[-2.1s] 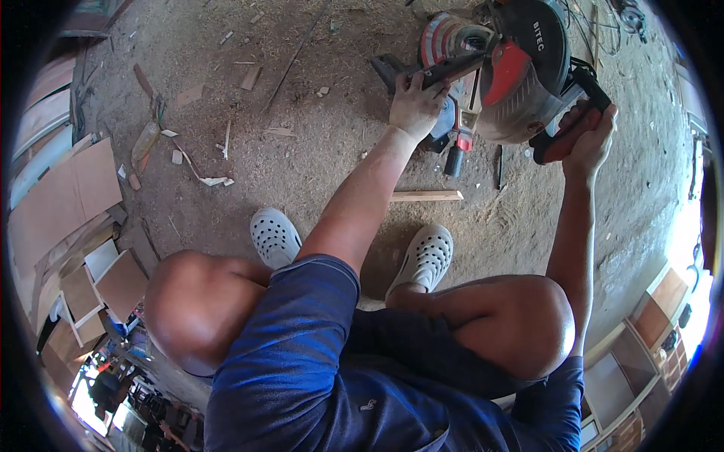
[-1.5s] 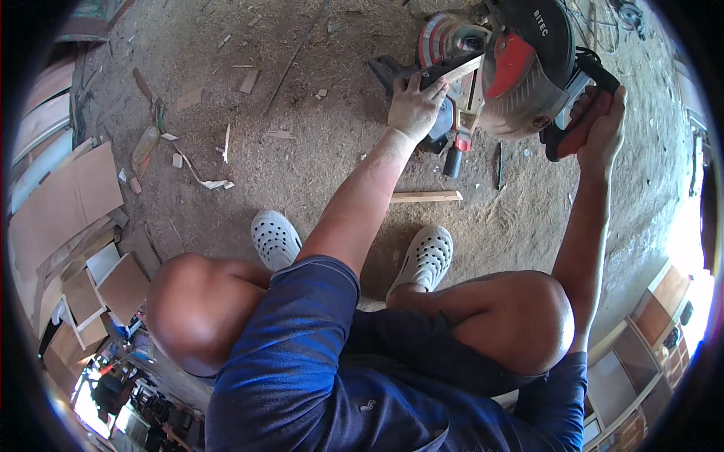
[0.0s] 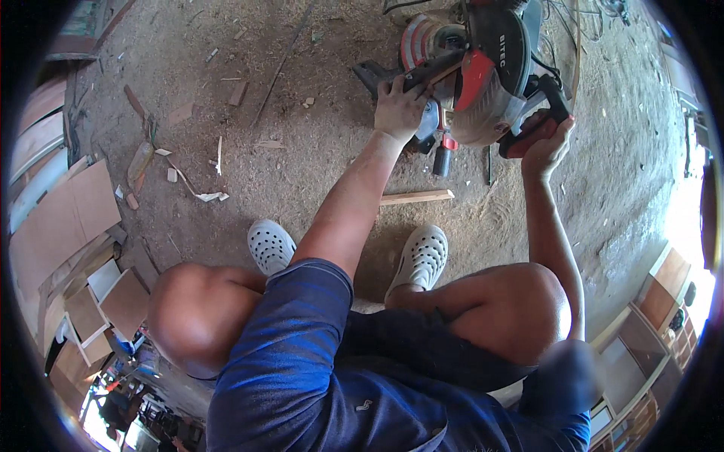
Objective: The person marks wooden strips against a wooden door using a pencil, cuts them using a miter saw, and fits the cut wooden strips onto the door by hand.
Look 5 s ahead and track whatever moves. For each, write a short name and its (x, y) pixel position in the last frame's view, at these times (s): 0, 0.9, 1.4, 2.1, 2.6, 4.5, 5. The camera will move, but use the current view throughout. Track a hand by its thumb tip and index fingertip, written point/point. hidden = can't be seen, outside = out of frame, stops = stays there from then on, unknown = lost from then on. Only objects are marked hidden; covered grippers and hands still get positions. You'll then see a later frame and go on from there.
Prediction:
short mitered wooden strip: (437, 78) (401, 107) (453, 161) (506, 175) (511, 228) hidden hidden
red and black miter saw: (475, 77) (455, 49) (462, 47) (455, 24) stops
left hand: (420, 102)/(430, 89) (371, 136)/(388, 108) (408, 160)/(429, 147) (462, 182)/(475, 161) (403, 206)/(402, 189) unknown
right hand: (577, 120)/(545, 110) (580, 0)/(580, 5) (613, 26)/(613, 7) (563, 175)/(549, 171) (542, 182)/(532, 172) unknown

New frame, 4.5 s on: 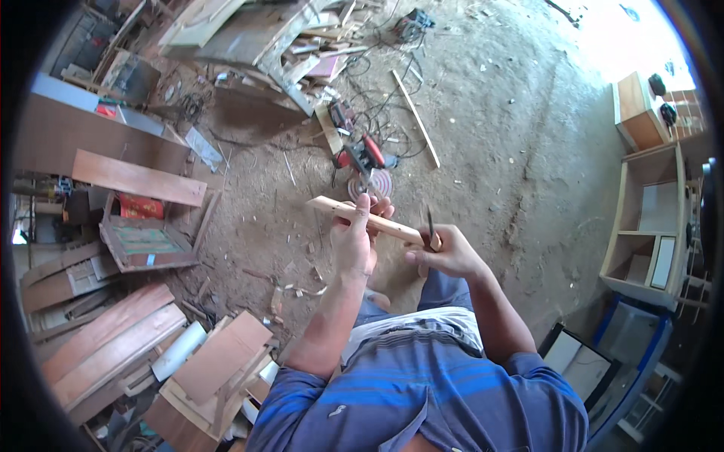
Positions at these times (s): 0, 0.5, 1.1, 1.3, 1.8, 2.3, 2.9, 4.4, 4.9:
short mitered wooden strip: hidden hidden (585, 96) (583, 63) outside outside outside outside hidden
short mitered wooden strip: (373, 221) (528, 120) (560, 39) (558, 14) outside outside outside outside outside
dark pencil: (431, 227) (589, 148) (598, 68) (592, 40) outside outside outside outside outside
left hand: (365, 198)/(367, 204) (518, 101)/(524, 106) (554, 19)/(554, 19) outside outside outside outside outside outside
right hand: (410, 250)/(413, 242) (565, 151)/(558, 155) (583, 69)/(577, 73) (578, 42)/(575, 46) outside outside outside outside outside

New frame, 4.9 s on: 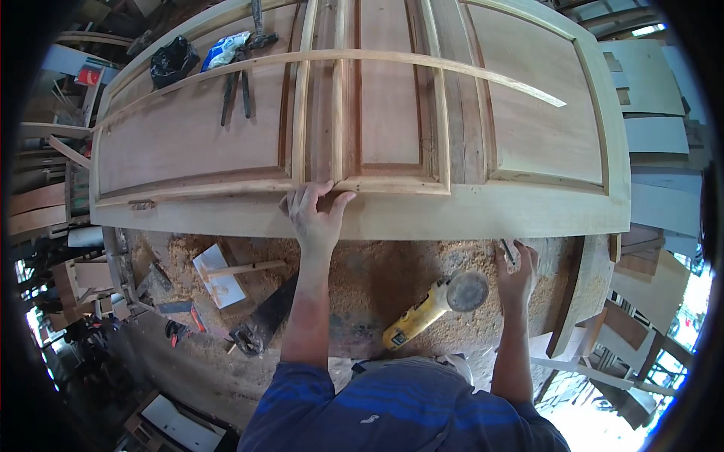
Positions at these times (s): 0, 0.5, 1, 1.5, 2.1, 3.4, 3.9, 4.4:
left hand: (350, 194)/(330, 184) (352, 194)/(347, 183) (358, 202)/(358, 187) (360, 201)/(360, 187) (359, 202)/(358, 187) (408, 199)/(409, 185) stops
right hand: (507, 255)/(519, 242) (439, 202)/(436, 185) (436, 205)/(434, 190) (437, 208)/(436, 190) (448, 204)/(442, 189) (442, 201)/(439, 187) stops

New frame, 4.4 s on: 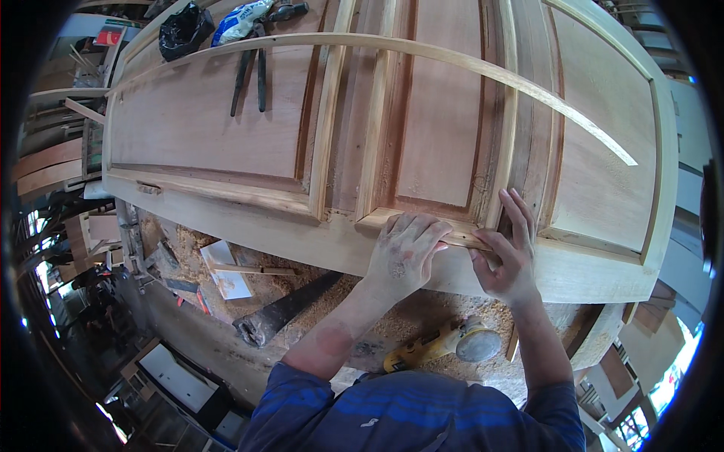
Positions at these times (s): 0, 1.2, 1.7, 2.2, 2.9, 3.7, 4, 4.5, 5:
short mitered wooden strip: (514, 342) (514, 342) (514, 342) (514, 342) (514, 342) (514, 342) (514, 342) (514, 342) (522, 328)
left hand: (442, 243)/(447, 227) (446, 255)/(456, 228) (444, 246)/(453, 229) (444, 247)/(453, 227) (368, 196)/(353, 150) (358, 194)/(362, 141) (324, 184)/(327, 154) (437, 235)/(436, 219) (439, 244)/(437, 228)
right hand: (478, 250)/(481, 236) (477, 245)/(493, 234) (473, 249)/(484, 233) (471, 251)/(483, 236) (471, 253)/(483, 240) (469, 251)/(481, 240) (471, 248)/(483, 236) (504, 250)/(517, 226) (515, 320)/(526, 321)

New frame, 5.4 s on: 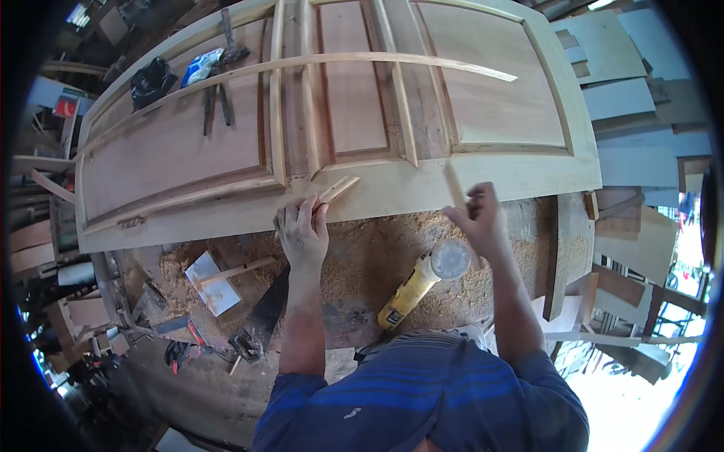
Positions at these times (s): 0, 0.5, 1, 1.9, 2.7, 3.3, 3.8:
short mitered wooden strip: (462, 209) (380, 217) (415, 243) (391, 244) (559, 357) (601, 319) (642, 256)
short mitered wooden strip: (322, 201) (296, 215) stops
dark pencil: (482, 219) (482, 219) hidden hidden (545, 343) (590, 315) (630, 259)
left hand: (322, 208)/(313, 197) (382, 258)/(364, 235) (392, 257)/(396, 250) (387, 240)/(377, 233) (549, 351)/(552, 333) (590, 294)/(592, 296) (630, 240)/(632, 236)
right hand: (448, 210)/(470, 198) (379, 204)/(396, 200) (438, 225)/(444, 215) (475, 218)/(476, 207) (540, 358)/(538, 347) (593, 323)/(587, 316) (630, 264)/(628, 257)

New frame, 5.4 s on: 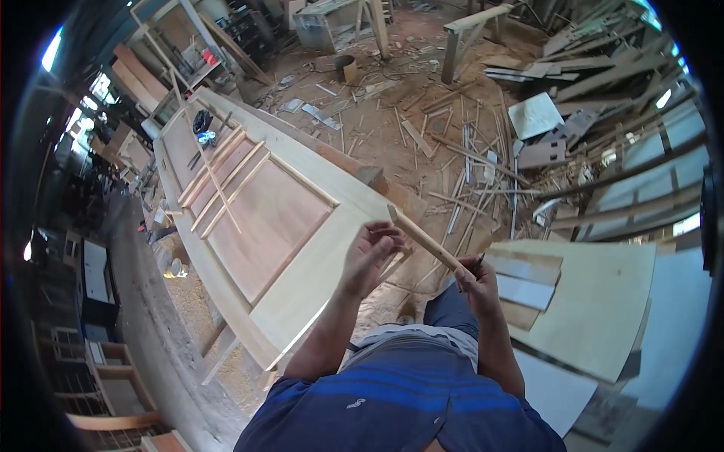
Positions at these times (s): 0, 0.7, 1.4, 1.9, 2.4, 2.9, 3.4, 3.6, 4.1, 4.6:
short mitered wooden strip: (428, 242) (390, 129) (313, 101) (289, 119) (260, 140) stops
dark pencil: (480, 261) (444, 121) (379, 76) (303, 78) (273, 98) (250, 129) stops
left hand: (388, 240)/(389, 226) (394, 127)/(395, 126) (320, 102)/(311, 105) (296, 117)/(289, 121) (259, 137)/(255, 141) stops
right hand: (456, 272)/(453, 267) (443, 126)/(441, 128) (377, 79)/(379, 82) (302, 81)/(304, 85) (273, 101)/(275, 103) (251, 129)/(250, 133) stops

